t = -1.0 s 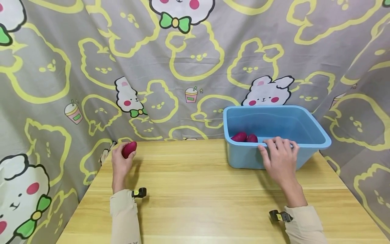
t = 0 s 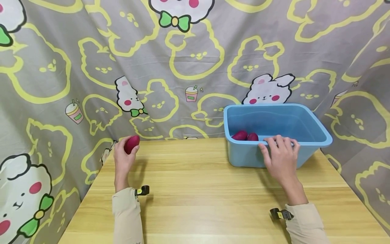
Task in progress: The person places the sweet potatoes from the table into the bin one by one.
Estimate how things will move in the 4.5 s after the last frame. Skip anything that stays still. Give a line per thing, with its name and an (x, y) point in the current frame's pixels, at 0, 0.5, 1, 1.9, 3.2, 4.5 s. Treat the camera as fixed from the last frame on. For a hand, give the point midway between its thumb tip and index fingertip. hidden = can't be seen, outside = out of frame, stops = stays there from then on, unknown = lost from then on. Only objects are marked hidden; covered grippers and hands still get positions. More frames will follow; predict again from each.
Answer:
purple sweet potato: (132, 144) (134, 142) (137, 141) (143, 140) (154, 140) (167, 141)
left hand: (133, 142) (135, 140) (138, 139) (145, 139) (157, 139) (170, 140)

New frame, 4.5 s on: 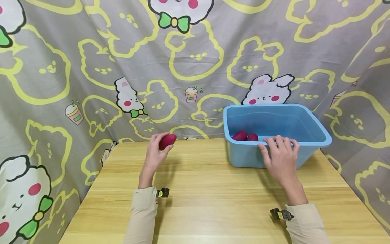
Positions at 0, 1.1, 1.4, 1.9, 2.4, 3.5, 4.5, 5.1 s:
purple sweet potato: (167, 142) (177, 143) (180, 143) (184, 144) (187, 143) (196, 138) (204, 130) (211, 128)
left hand: (170, 140) (182, 142) (185, 142) (189, 143) (192, 143) (201, 137) (209, 128) (214, 126)

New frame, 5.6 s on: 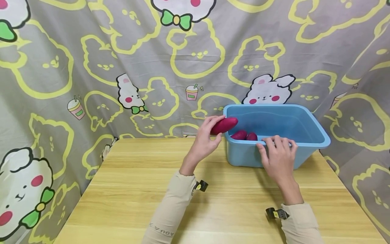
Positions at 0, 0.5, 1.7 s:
purple sweet potato: (224, 125) (237, 125) hidden
left hand: (224, 125) (236, 125) unknown

